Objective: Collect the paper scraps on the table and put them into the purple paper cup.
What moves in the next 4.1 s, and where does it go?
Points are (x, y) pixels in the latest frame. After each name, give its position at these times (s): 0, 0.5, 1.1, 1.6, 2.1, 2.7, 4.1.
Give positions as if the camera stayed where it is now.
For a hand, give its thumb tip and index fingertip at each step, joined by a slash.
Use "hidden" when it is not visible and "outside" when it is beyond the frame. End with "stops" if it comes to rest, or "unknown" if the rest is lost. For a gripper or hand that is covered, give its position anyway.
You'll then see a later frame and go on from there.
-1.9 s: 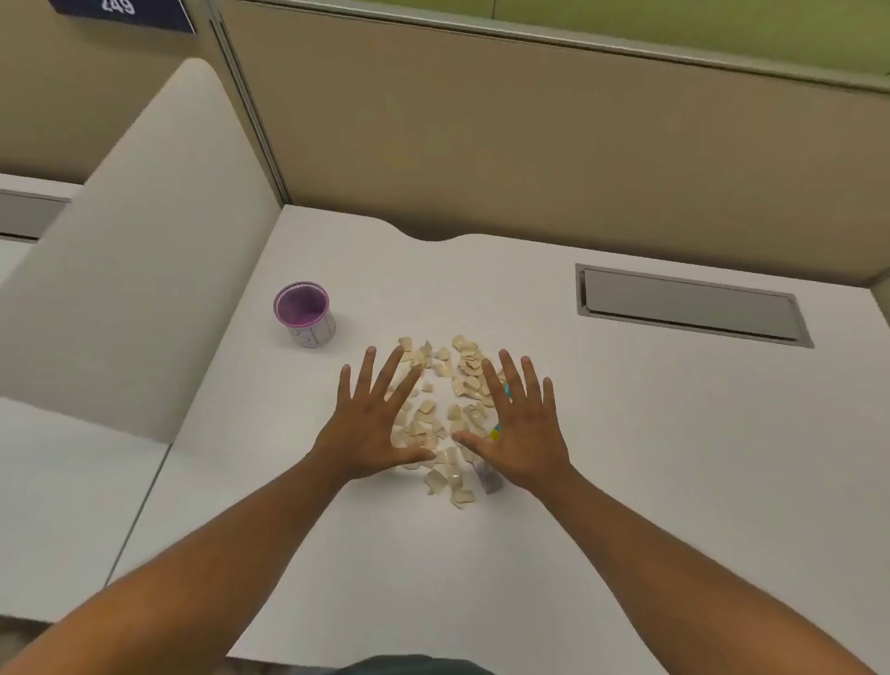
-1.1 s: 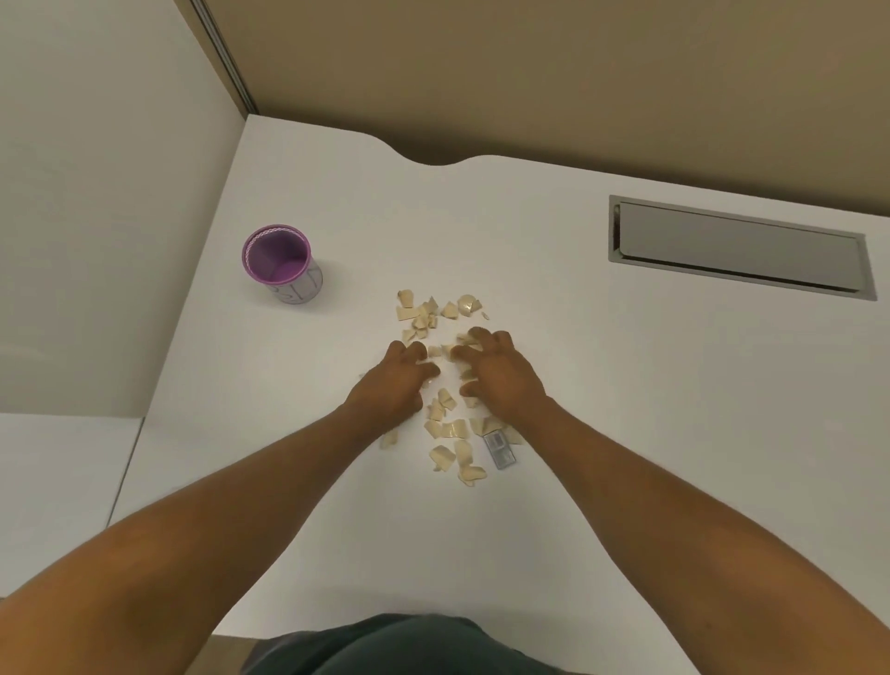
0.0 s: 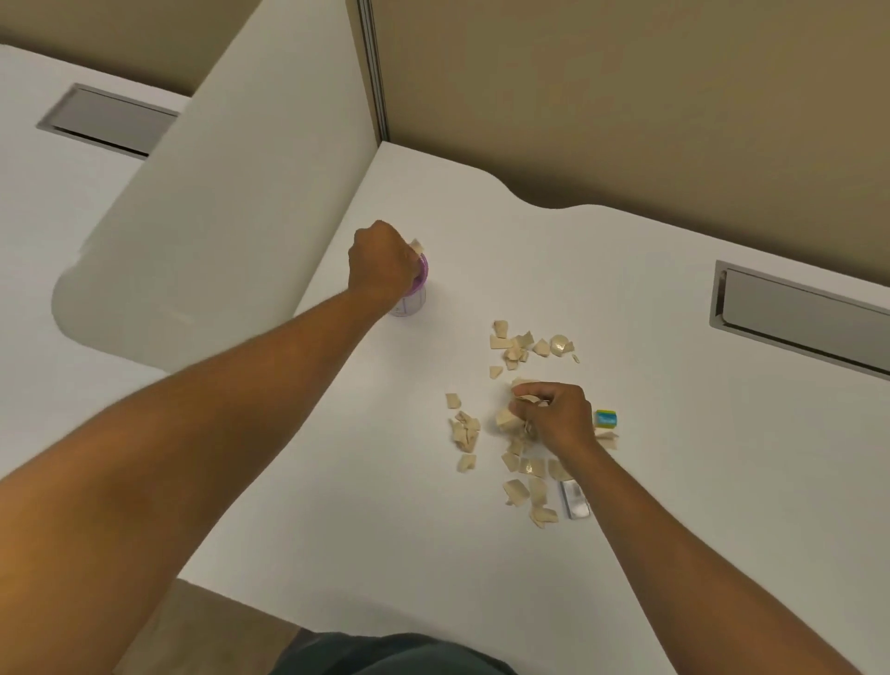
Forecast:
bunch of beige paper scraps: (416, 249) (402, 263) (383, 281) hidden hidden hidden hidden
bunch of beige paper scraps: (517, 409) (512, 397) (409, 263) (385, 268) (395, 279) stops
bunch of beige paper scraps: (519, 347) (519, 347) (519, 347) (519, 347) (519, 347) (519, 347) (465, 359)
left hand: (408, 251)/(397, 261) (408, 269)/(413, 256) (437, 469)/(412, 376) (440, 464)/(409, 374) (439, 463)/(411, 374) (436, 479)/(413, 376) (434, 482)/(411, 375)
right hand: (512, 402)/(514, 390) (510, 389)/(514, 375) (409, 250)/(414, 237) (404, 277)/(395, 273) (402, 257)/(386, 261) (463, 378)/(487, 345) (459, 359)/(449, 356)

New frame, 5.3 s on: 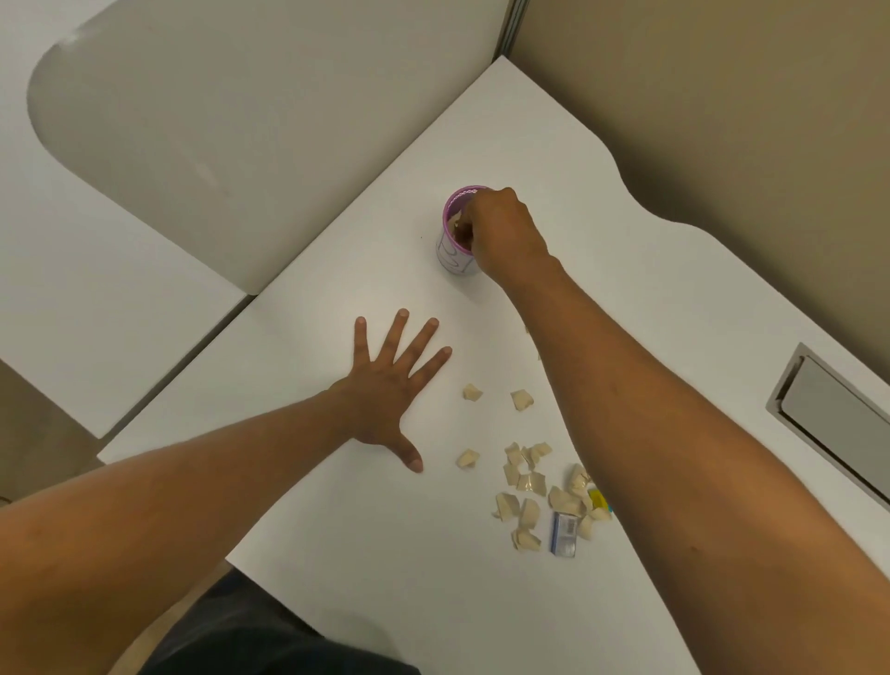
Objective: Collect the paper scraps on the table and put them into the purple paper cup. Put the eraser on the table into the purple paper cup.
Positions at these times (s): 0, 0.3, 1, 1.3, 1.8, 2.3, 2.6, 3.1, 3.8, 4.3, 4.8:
small blue and yellow eraser: (598, 500) (598, 500) (598, 500) (584, 486) (560, 464) (550, 450) hidden hidden hidden (476, 228) (476, 228)
bunch of beige paper scraps: (533, 480) (533, 480) (533, 480) (533, 480) (534, 469) (513, 470) (514, 464) (538, 439) (461, 223) (477, 231) (477, 231)
left hand: (427, 467)/(442, 340) (434, 469)/(446, 340) (528, 408)/(562, 327) (526, 397)/(550, 359) (518, 479)/(544, 419) (500, 505)/(520, 424) (496, 462)/(503, 466) (471, 420)/(486, 415) (458, 420)/(468, 428) (458, 419)/(468, 426) (454, 361)/(480, 362)
right hand: (481, 245)/(476, 228) (526, 245)/(516, 234) (513, 442)/(535, 403) (571, 481)/(614, 456) (534, 483)/(576, 442) (516, 488)/(527, 439) (526, 465)/(514, 454) (535, 434)/(540, 425) (480, 235)/(472, 233) (496, 220)/(474, 200) (509, 410)/(547, 368)

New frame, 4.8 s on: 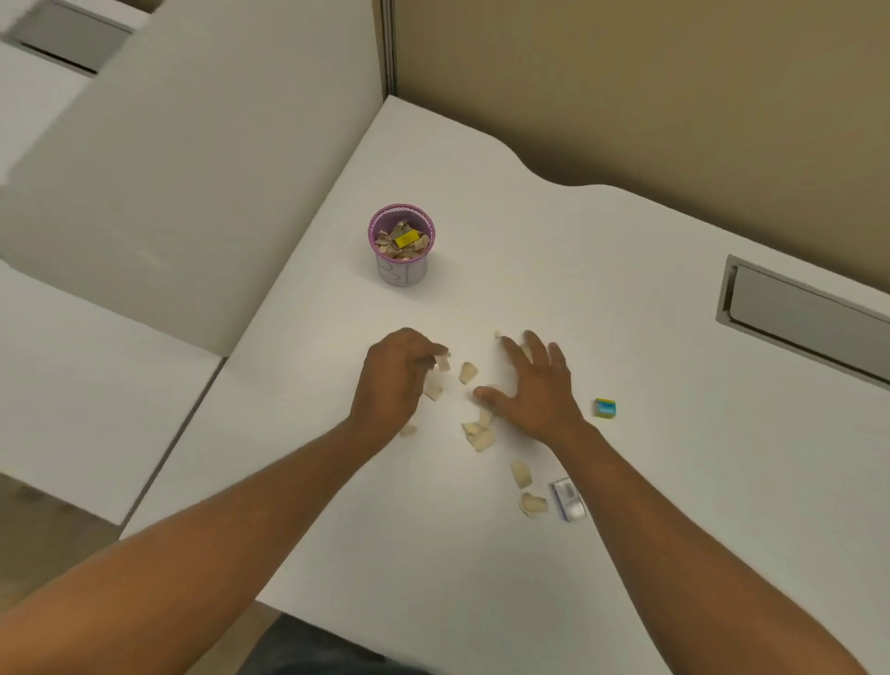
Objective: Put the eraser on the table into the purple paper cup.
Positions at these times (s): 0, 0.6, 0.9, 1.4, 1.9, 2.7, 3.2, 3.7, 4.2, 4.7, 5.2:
bunch of beige paper scraps: (477, 429) (469, 419) (486, 417) (480, 414) (472, 410) (464, 397) (467, 406) (420, 250) (391, 245) (398, 240) (398, 240)
left hand: (414, 358)/(437, 352) (412, 226)/(396, 238) (397, 227)/(410, 221) (419, 432)/(416, 382) (426, 425)/(436, 375) (429, 436)/(424, 368) (435, 442)/(425, 369) (434, 437)/(424, 368) (432, 431)/(424, 368) stops
right hand: (479, 388)/(506, 343) (480, 433)/(476, 400) (501, 450)/(529, 393) (494, 451)/(519, 393) (469, 439)/(506, 380) (451, 425)/(455, 370) (478, 410)/(464, 400) (422, 240)/(412, 231) (411, 254)/(397, 242) (478, 226)/(454, 222) (523, 384)/(519, 367)

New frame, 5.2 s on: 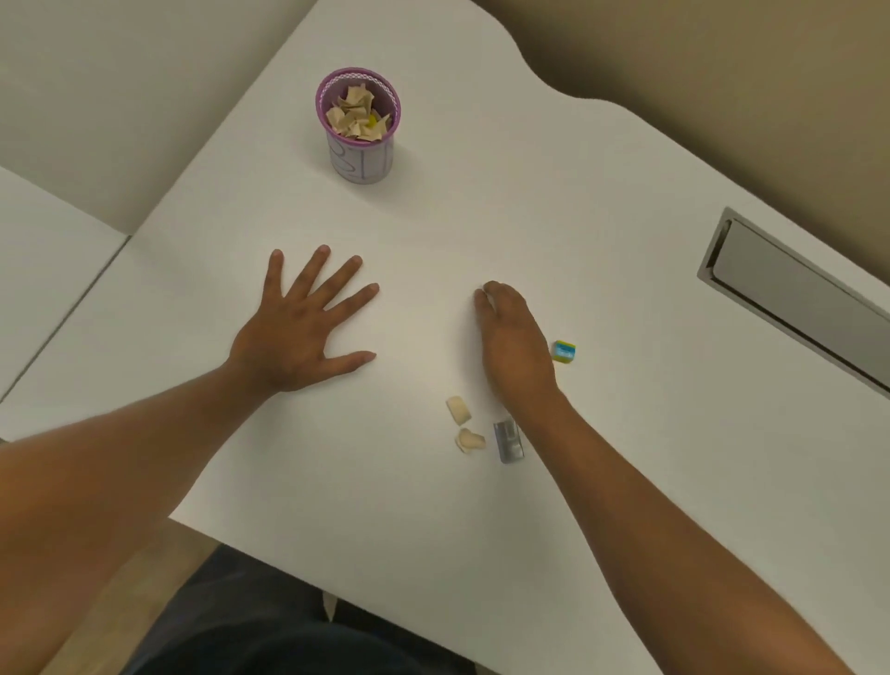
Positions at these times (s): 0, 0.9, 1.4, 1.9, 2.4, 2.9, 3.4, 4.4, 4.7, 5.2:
grey-white eraser with blue edge: (509, 441) (509, 441) (509, 441) (509, 441) (509, 441) (509, 441) (509, 441) (509, 441) (486, 393) (365, 100)
few beige paper scraps: (464, 426) (460, 419) (444, 382) (467, 355) (431, 285) (390, 206) (343, 116) (356, 112) (356, 112) hidden
right hand: (478, 312)/(478, 294) (463, 440)/(478, 398) (458, 382)/(448, 371) (485, 352)/(499, 337) (466, 370)/(450, 358) (421, 188)/(416, 175) (362, 123)/(346, 126) (480, 444)/(504, 401) (476, 399)/(484, 373) (353, 108)/(362, 96)

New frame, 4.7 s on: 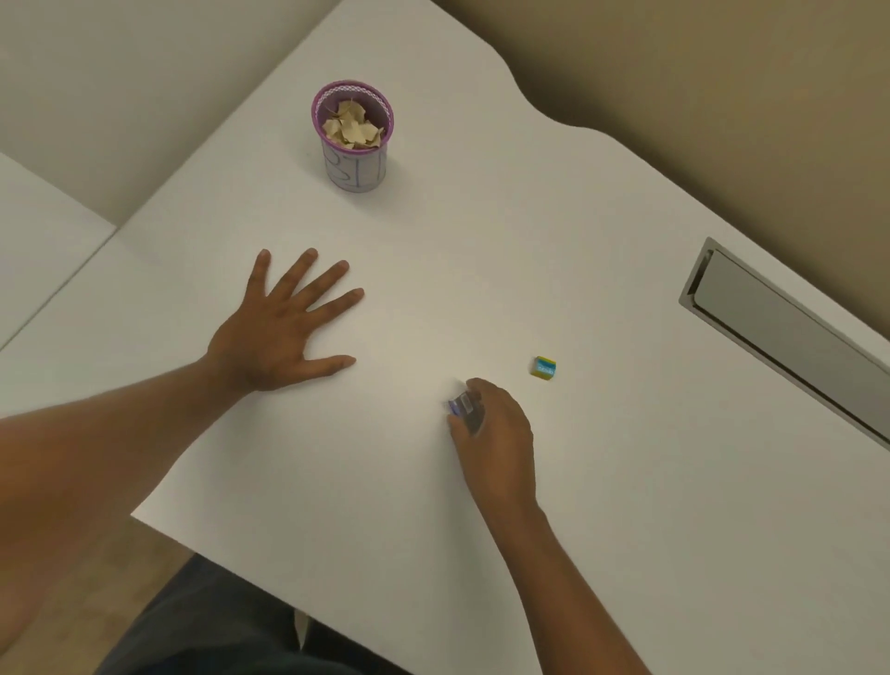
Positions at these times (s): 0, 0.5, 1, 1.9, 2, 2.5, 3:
grey-white eraser with blue edge: (466, 406) (362, 114) (342, 130) stops
small blue and yellow eraser: (542, 367) hidden hidden (505, 323) (467, 267) (343, 126) (339, 123)
right hand: (455, 412)/(465, 387) (350, 121)/(360, 110) (351, 120)/(357, 138) (493, 330)/(500, 314) (457, 274)/(468, 258) (353, 129)/(351, 122) (380, 119)/(372, 99)

